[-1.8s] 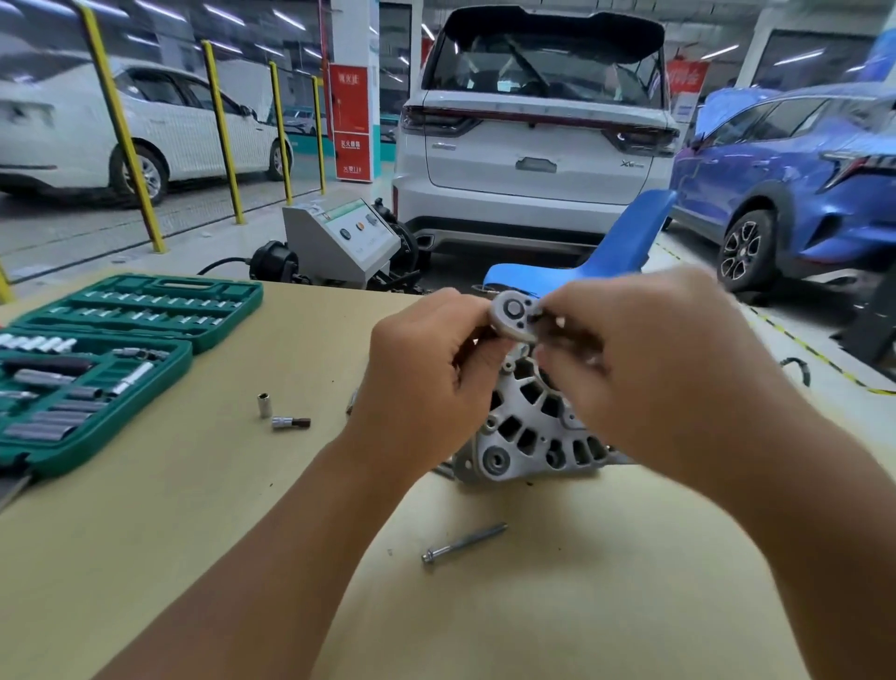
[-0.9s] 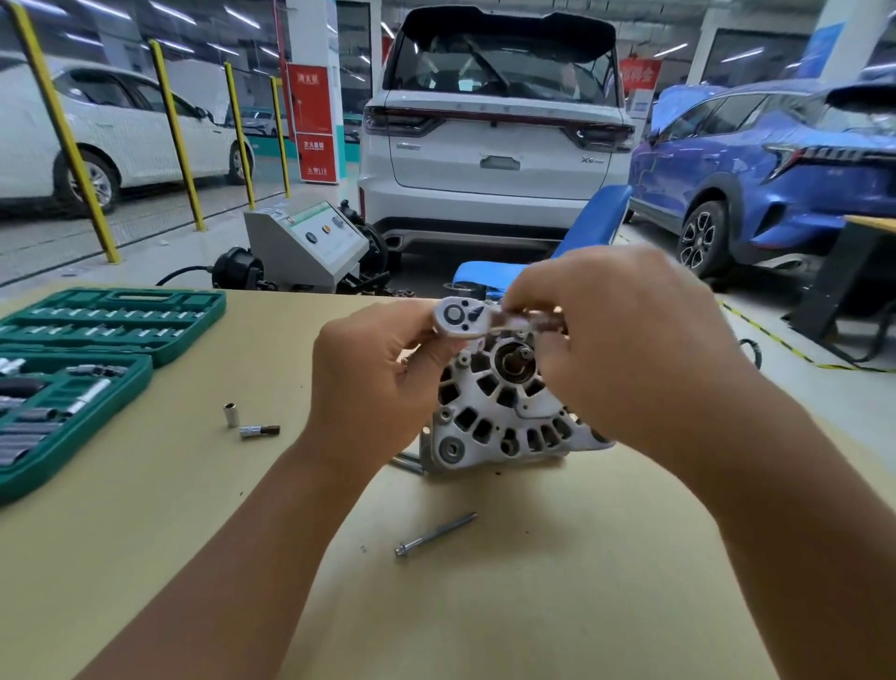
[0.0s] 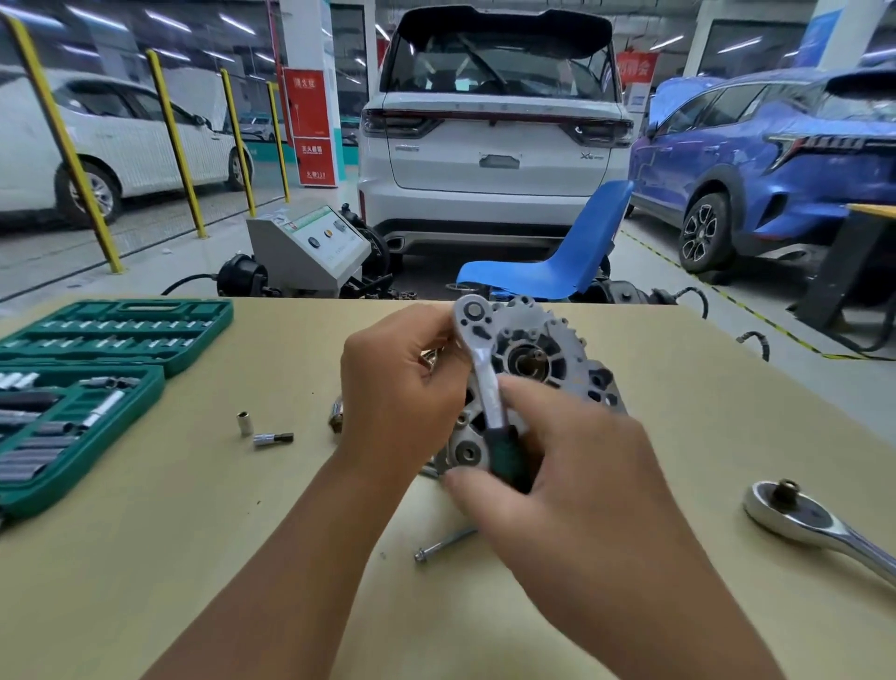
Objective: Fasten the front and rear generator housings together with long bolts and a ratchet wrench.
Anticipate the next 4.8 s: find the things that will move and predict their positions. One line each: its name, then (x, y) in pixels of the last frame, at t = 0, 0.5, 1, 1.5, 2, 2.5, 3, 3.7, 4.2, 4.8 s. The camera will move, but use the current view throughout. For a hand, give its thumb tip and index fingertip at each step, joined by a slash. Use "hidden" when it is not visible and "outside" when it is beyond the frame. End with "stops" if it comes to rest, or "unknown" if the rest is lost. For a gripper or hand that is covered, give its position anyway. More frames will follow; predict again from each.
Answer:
small ratchet wrench with dark grip: (494, 414) (554, 372) (495, 408) (543, 398) (553, 369) (538, 374) (494, 414) (540, 380) (483, 430) (488, 415)
left hand: (476, 326)/(480, 323) (468, 332)/(474, 317) (475, 324)/(476, 323) (464, 324)/(463, 344) (465, 315)/(460, 310) (465, 321)/(461, 334) (457, 330)/(456, 346) (460, 326)/(457, 340) (463, 329)/(463, 328) (458, 326)/(458, 346)
right hand: (454, 471)/(476, 437) (547, 406)/(548, 351) (454, 454)/(465, 413) (531, 436)/(535, 374) (526, 399)/(532, 318) (533, 393)/(506, 348) (463, 448)/(480, 429) (538, 409)/(517, 347) (465, 450)/(478, 424) (473, 434)/(471, 403)

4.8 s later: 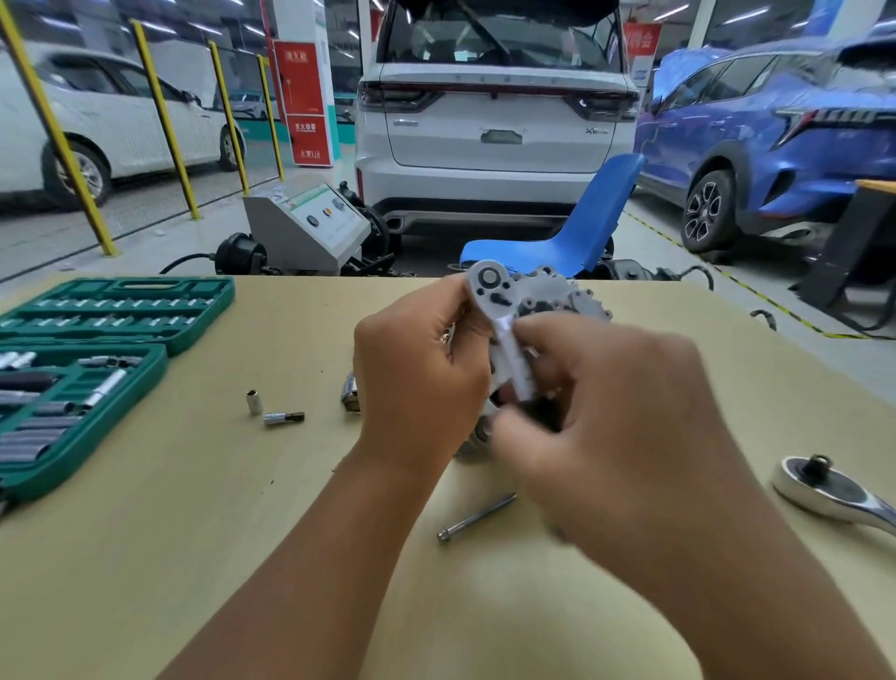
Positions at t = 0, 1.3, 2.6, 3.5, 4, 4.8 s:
small ratchet wrench with dark grip: (524, 387) (560, 380) (589, 343) (560, 374) (768, 383) (758, 410)
long silver bolt: (477, 517) (477, 517) (477, 517) (477, 517) (484, 517) (515, 469)
left hand: (482, 296)/(482, 317) (479, 295)/(487, 309) (491, 297)/(488, 305) (486, 310)/(483, 294) (476, 549)/(441, 526) (491, 446)/(502, 453)
right hand: (509, 406)/(504, 375) (549, 394)/(531, 341) (599, 384)/(573, 316) (527, 390)/(522, 383) (714, 373)/(730, 394) (687, 398)/(712, 418)

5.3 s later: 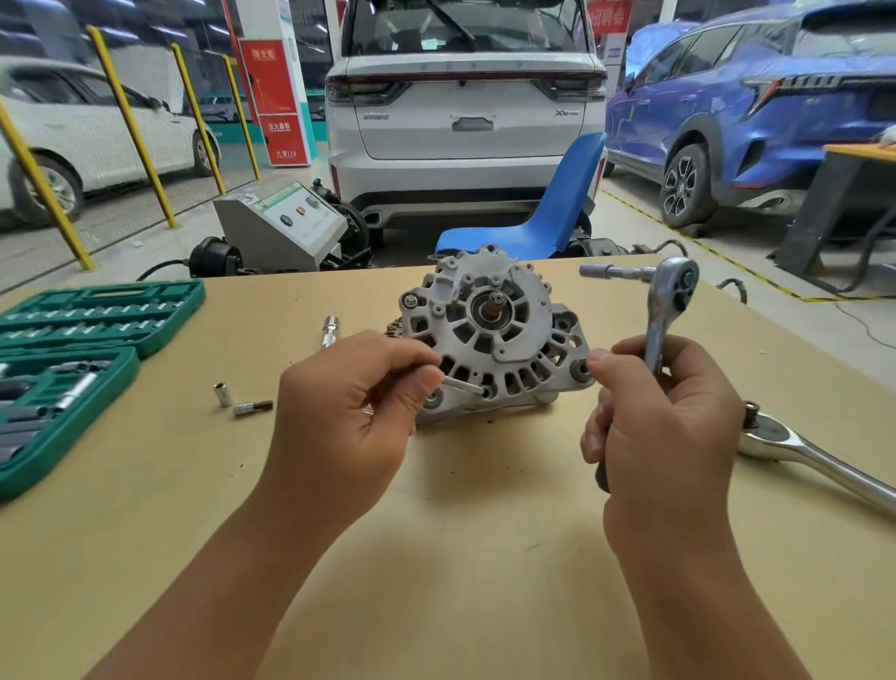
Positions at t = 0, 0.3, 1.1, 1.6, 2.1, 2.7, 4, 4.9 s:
small ratchet wrench with dark grip: (652, 358) (649, 361) (593, 405) (588, 429) (584, 435) (576, 434) (584, 434) (584, 447)
left hand: (427, 364)/(433, 361) (481, 368)/(474, 367) (493, 377)/(475, 362) (491, 389)/(483, 369) (513, 377)/(504, 366) (521, 383)/(501, 377) (523, 372)/(511, 374) (517, 368)/(506, 375)
right hand: (596, 355)/(611, 367) (592, 358)/(609, 369) (598, 406)/(584, 428) (581, 440)/(567, 457) (571, 434)/(552, 424) (555, 447)/(548, 442) (555, 446)/(538, 411) (552, 464)/(545, 413)

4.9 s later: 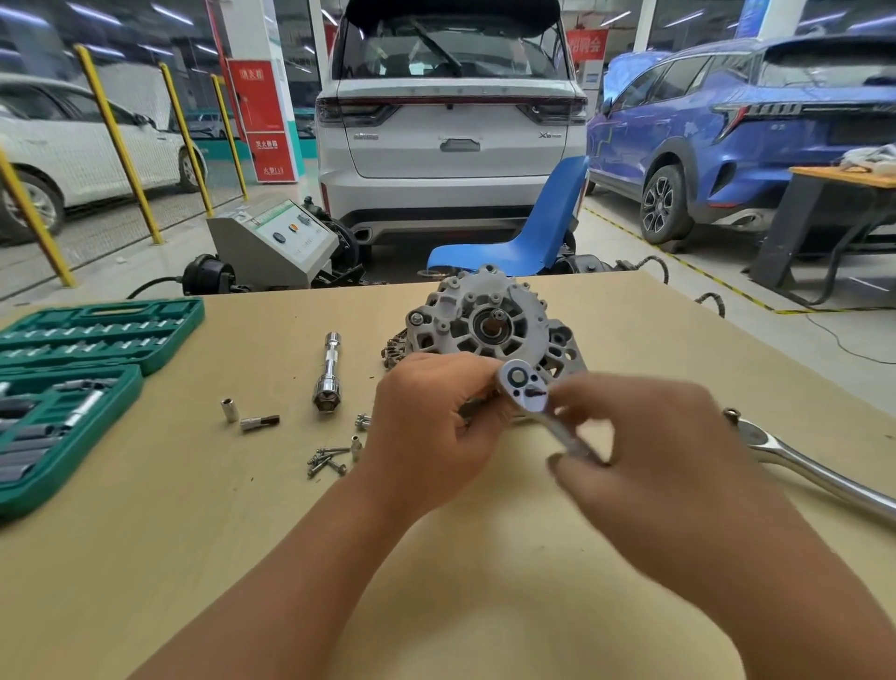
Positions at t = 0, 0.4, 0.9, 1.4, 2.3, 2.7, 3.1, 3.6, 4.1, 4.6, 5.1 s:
small ratchet wrench with dark grip: (585, 451) (590, 395) (614, 395) (589, 424) (603, 423) (608, 425) (550, 481) (620, 370) (551, 471) (606, 432) (555, 470)
left hand: (520, 380)/(509, 387) (516, 384)/(506, 394) (523, 386)/(518, 395) (520, 385)/(514, 389) (515, 381)/(505, 396) (522, 383)/(513, 394) (523, 382)/(512, 400) (518, 384)/(513, 390) (514, 369)/(492, 404) (511, 382)/(503, 387) (510, 376)/(499, 396)
right hand: (556, 468)/(549, 421) (573, 447)/(558, 413) (587, 428)/(559, 377) (568, 438)/(550, 400) (581, 437)/(563, 392) (573, 442)/(560, 400) (534, 500)/(542, 471) (610, 392)/(565, 352) (522, 503)/(513, 431) (588, 463)/(560, 412) (513, 480)/(519, 393)

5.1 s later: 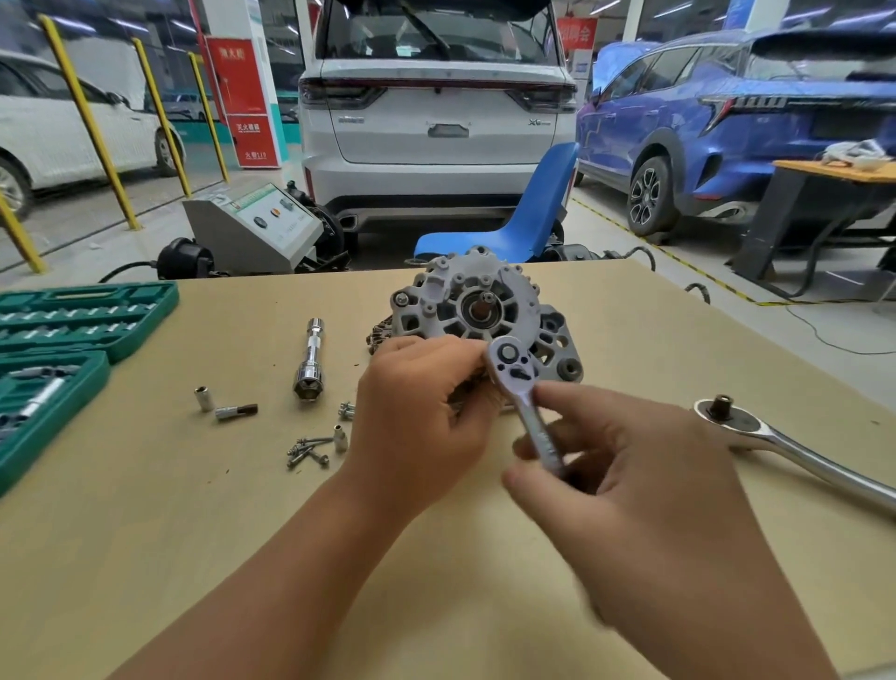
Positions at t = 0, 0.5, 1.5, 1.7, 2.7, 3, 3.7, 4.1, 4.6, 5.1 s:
small ratchet wrench with dark grip: (552, 460) (603, 419) (607, 414) (543, 467) (570, 455) (605, 422) (619, 420) (576, 450) (607, 425) (588, 438)
left hand: (502, 362)/(490, 383) (513, 370)/(503, 374) (511, 370)/(501, 361) (510, 364)/(497, 369) (517, 356)/(495, 373) (513, 361)/(498, 375) (515, 371)/(507, 374) (508, 359)/(506, 378) (513, 366)/(503, 384) (517, 361)/(502, 386)
right hand: (507, 471)/(514, 378) (570, 442)/(566, 414) (575, 427)/(571, 380) (505, 484)/(500, 414) (524, 486)/(527, 414) (550, 457)/(552, 381) (546, 460)/(563, 374) (524, 477)/(534, 383) (587, 449)/(572, 385) (536, 470)/(536, 417)

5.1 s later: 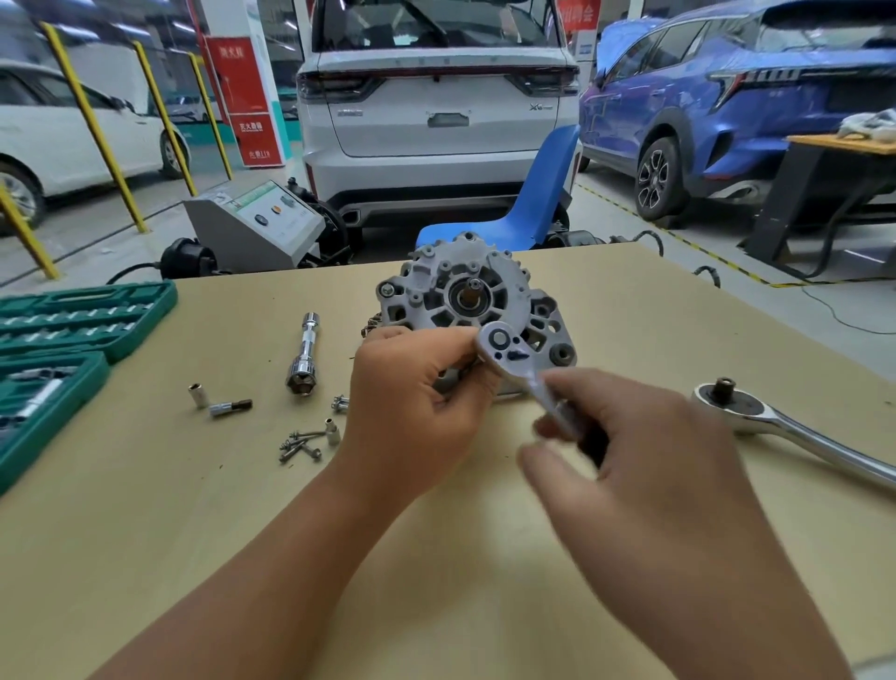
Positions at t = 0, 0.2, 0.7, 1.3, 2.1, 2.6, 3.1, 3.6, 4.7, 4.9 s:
small ratchet wrench with dark grip: (573, 423) (596, 416) (569, 420) (598, 396) (563, 382) (591, 396) (574, 412) (549, 447) (549, 444) (596, 381)
left hand: (502, 348)/(489, 374) (502, 354)/(491, 362) (507, 346)/(493, 362) (499, 352)/(491, 360) (489, 347)/(466, 377) (494, 356)/(481, 368) (491, 350)/(476, 371) (484, 365)/(480, 373) (492, 351)/(475, 364) (493, 351)/(479, 359)
right hand: (519, 458)/(520, 404) (569, 439)/(548, 368) (519, 465)/(522, 411) (568, 413)/(540, 346) (522, 389)/(528, 381) (557, 410)/(533, 342) (538, 434)/(530, 347) (529, 470)/(507, 414) (523, 460)/(513, 416) (566, 420)/(564, 362)

